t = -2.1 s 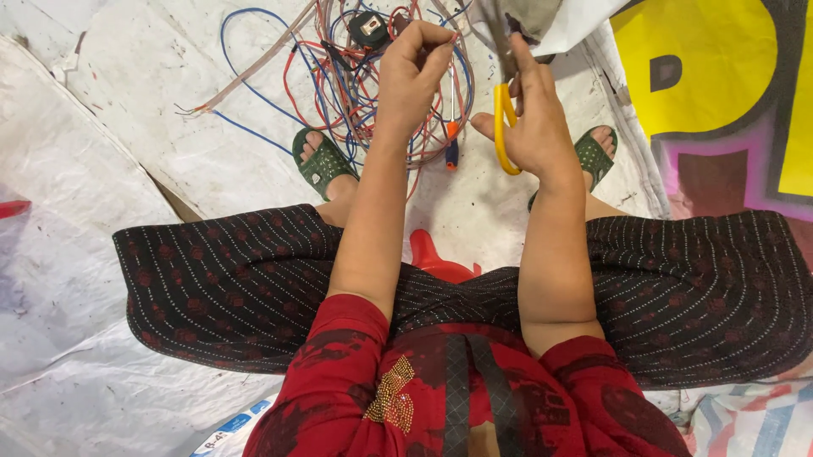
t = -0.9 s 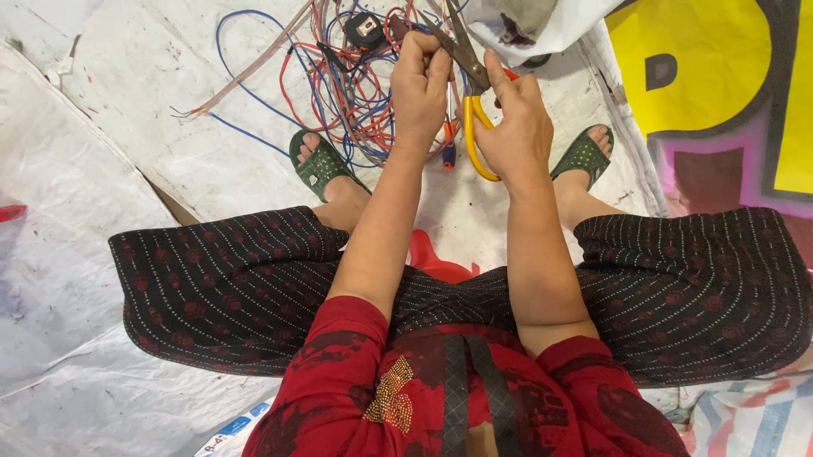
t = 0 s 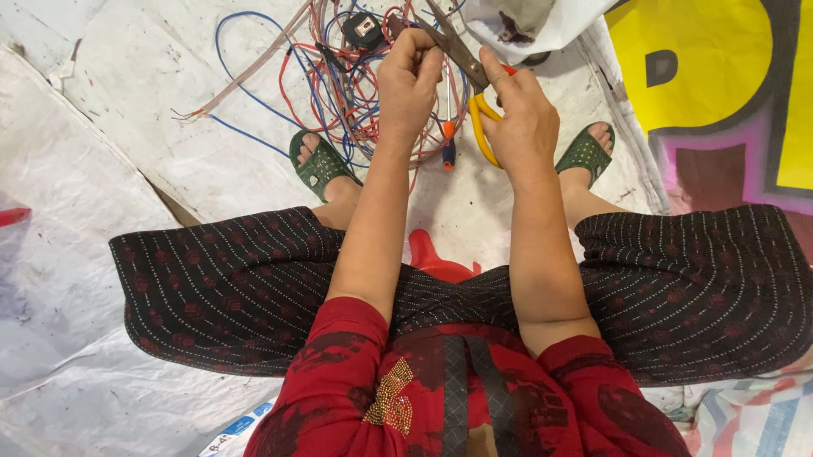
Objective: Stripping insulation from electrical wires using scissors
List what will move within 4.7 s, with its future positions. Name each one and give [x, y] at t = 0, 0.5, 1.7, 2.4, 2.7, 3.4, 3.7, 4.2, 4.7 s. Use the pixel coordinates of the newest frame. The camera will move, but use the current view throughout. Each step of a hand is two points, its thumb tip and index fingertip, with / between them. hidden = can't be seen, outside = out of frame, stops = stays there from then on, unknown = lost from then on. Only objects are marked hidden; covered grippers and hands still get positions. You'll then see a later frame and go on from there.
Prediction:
scissors with yellow and red handles: [480, 81] [557, 54] [559, 64] [561, 72] [580, 66] [614, 49] [502, 78] [487, 80] [487, 79]
short thin red wire: [427, 44] [473, 73] [485, 82] [497, 86] [494, 90] [499, 70] [446, 30] [441, 42] [455, 38]
left hand: [435, 53]/[437, 53] [464, 82]/[468, 77] [484, 88]/[485, 89] [490, 78]/[489, 83] [489, 67]/[497, 81] [490, 75]/[501, 67] [445, 44]/[450, 35] [442, 51]/[446, 56] [457, 48]/[454, 52]
right hand: [483, 110]/[483, 53] [525, 64]/[544, 30] [509, 87]/[545, 39] [513, 87]/[551, 43] [524, 80]/[566, 36] [559, 64]/[614, 15] [469, 113]/[508, 33] [464, 108]/[488, 41] [468, 102]/[491, 39]

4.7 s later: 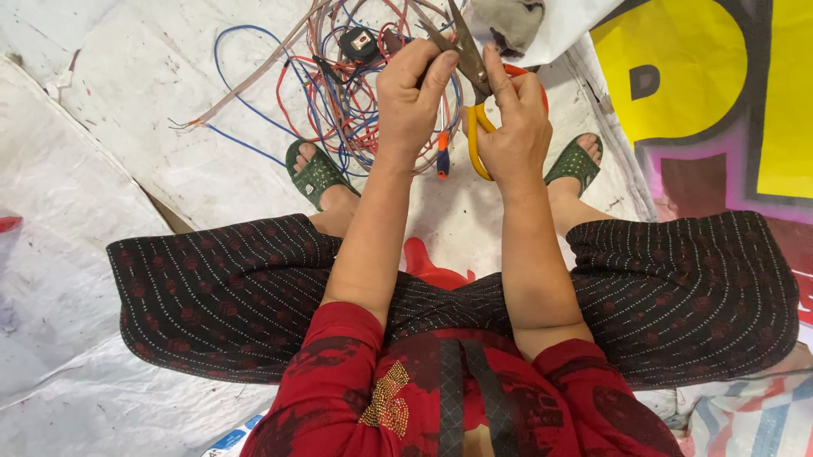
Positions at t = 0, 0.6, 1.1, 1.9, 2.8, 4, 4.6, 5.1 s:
scissors with yellow and red handles: [481, 89] [480, 88] [478, 88] [476, 96] [532, 70] [556, 66] [529, 86] [495, 89]
short thin red wire: [451, 49] [450, 50] [436, 55] [447, 57] [482, 100] [489, 69] [479, 62] [448, 35]
left hand: [453, 59]/[450, 62] [452, 58]/[448, 65] [437, 62]/[448, 55] [439, 66]/[446, 57] [472, 113]/[481, 115] [496, 89]/[505, 82] [492, 83]/[497, 80] [452, 62]/[461, 51]
right hand: [463, 111]/[485, 51] [461, 114]/[482, 54] [455, 119]/[482, 50] [456, 134]/[471, 73] [489, 102]/[519, 45] [516, 87]/[556, 38] [496, 84]/[536, 48] [461, 137]/[502, 43]

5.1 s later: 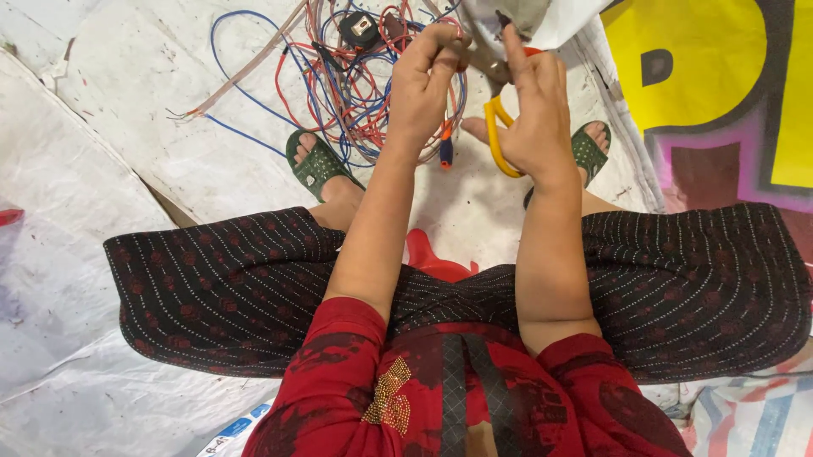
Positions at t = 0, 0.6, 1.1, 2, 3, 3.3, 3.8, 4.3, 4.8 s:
scissors with yellow and red handles: [498, 79] [489, 82] [476, 92] [476, 89] [471, 93] [473, 90] [475, 93] [483, 82] [475, 87]
short thin red wire: [450, 23] [443, 48] [449, 54] stops
left hand: [453, 51]/[463, 40] [446, 56]/[459, 48] [443, 55]/[446, 63] [441, 58]/[444, 64] [438, 62]/[444, 69] [445, 63]/[451, 67] [441, 62]/[446, 68] stops
right hand: [463, 129]/[505, 30] [458, 122]/[494, 39] [460, 138]/[468, 72] [451, 131]/[472, 61] [466, 129]/[457, 105] [467, 129]/[458, 91] [492, 110]/[463, 119] [447, 143]/[487, 47] [455, 137]/[471, 68]

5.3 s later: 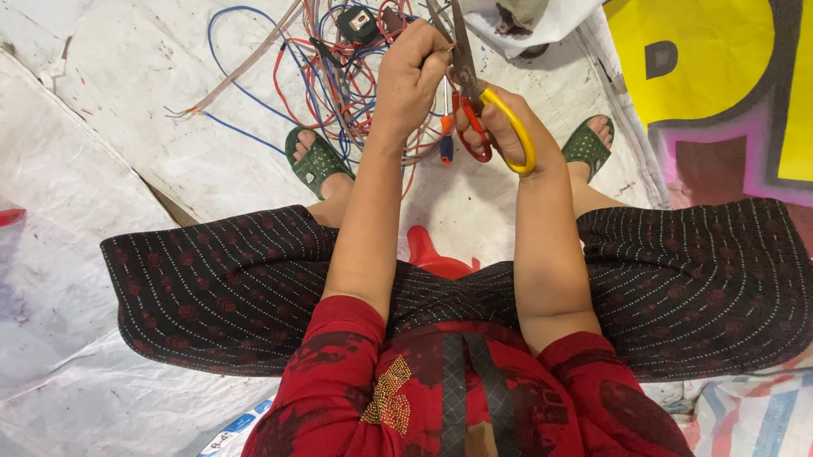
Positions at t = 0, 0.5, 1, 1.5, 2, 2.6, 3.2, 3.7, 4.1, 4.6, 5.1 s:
scissors with yellow and red handles: [470, 86] [486, 79] [493, 75] [481, 134] stops
short thin red wire: [450, 47] [453, 45] [449, 55] [479, 35] [501, 60] [502, 57] [516, 60] [518, 68] [490, 84] [491, 87] [512, 64]
left hand: [442, 57]/[446, 62] [445, 55]/[454, 61] [437, 56]/[454, 61] [463, 65]/[485, 47] [485, 82]/[492, 67] [492, 68]/[493, 61] [504, 69]/[506, 59] [509, 82]/[508, 87] [483, 88]/[474, 97] [482, 87]/[490, 99] [507, 83]/[514, 65]
right hand: [492, 105]/[462, 108] [466, 124]/[477, 58] [469, 101]/[498, 61] [480, 146]/[495, 136] [510, 70]/[507, 59] [521, 74]/[516, 61] [522, 68]/[524, 70] [525, 73]/[527, 75] [494, 92]/[499, 92] [501, 87]/[504, 88] [523, 71]/[522, 69]

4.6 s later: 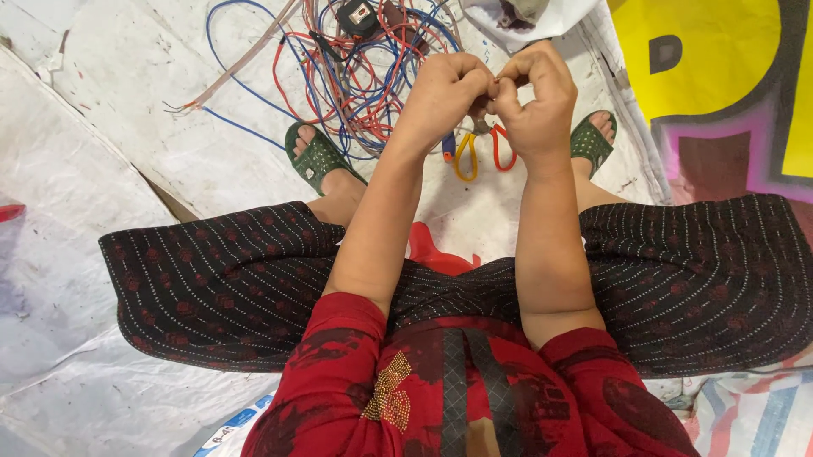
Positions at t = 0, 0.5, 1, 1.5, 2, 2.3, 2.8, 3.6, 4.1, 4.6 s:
scissors with yellow and red handles: [480, 126] [480, 126] [480, 126] [480, 126] [480, 126] [481, 129] [491, 127] [467, 63] [477, 75] [477, 80]
short thin red wire: [494, 83] [516, 59] [500, 50] [490, 41] [490, 37] [487, 48] [451, 28] [427, 30] [459, 34] [455, 36]
left hand: [486, 83]/[493, 95] [510, 79]/[518, 60] [494, 59]/[489, 55] [491, 62]/[496, 55] [493, 58]/[496, 50] [478, 56]/[485, 48] [445, 38]/[454, 34] [440, 37]/[447, 29] [455, 41]/[460, 38] [450, 44]/[455, 50]
right hand: [504, 83]/[508, 84] [527, 66]/[526, 64] [507, 72]/[510, 61] [482, 76]/[484, 70] [488, 110]/[498, 89] [474, 158]/[493, 124] [477, 152]/[499, 126] [455, 133]/[495, 31] [495, 123]/[478, 73] [491, 137]/[475, 72]

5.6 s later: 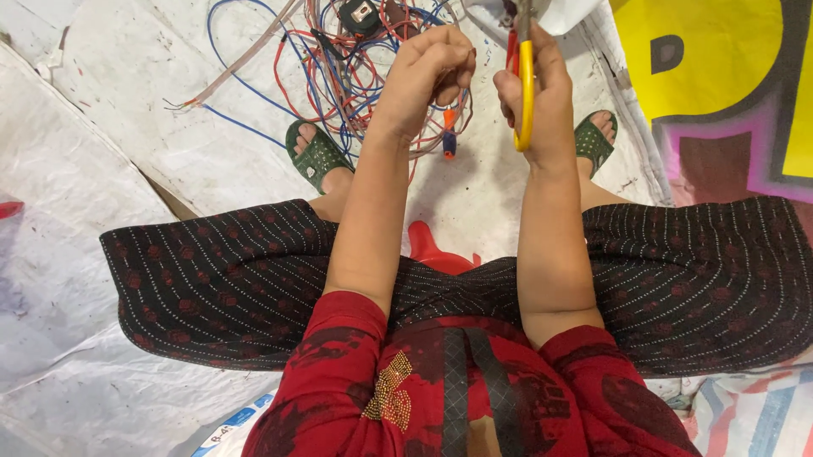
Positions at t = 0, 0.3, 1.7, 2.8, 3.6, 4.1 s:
scissors with yellow and red handles: [523, 32] [531, 30] [493, 63] [523, 45] [495, 62] [495, 71]
short thin red wire: [471, 52] [482, 54] [432, 27] [470, 18] [437, 30] [464, 24]
left hand: [458, 53]/[467, 60] [481, 63]/[466, 70] [442, 38]/[450, 38] [477, 42]/[480, 30] [450, 39]/[459, 25] [463, 33]/[466, 27]
right hand: [502, 79]/[526, 25] [503, 79]/[532, 19] [473, 118]/[502, 40] [507, 96]/[525, 34] [464, 122]/[504, 27] [487, 112]/[493, 58]

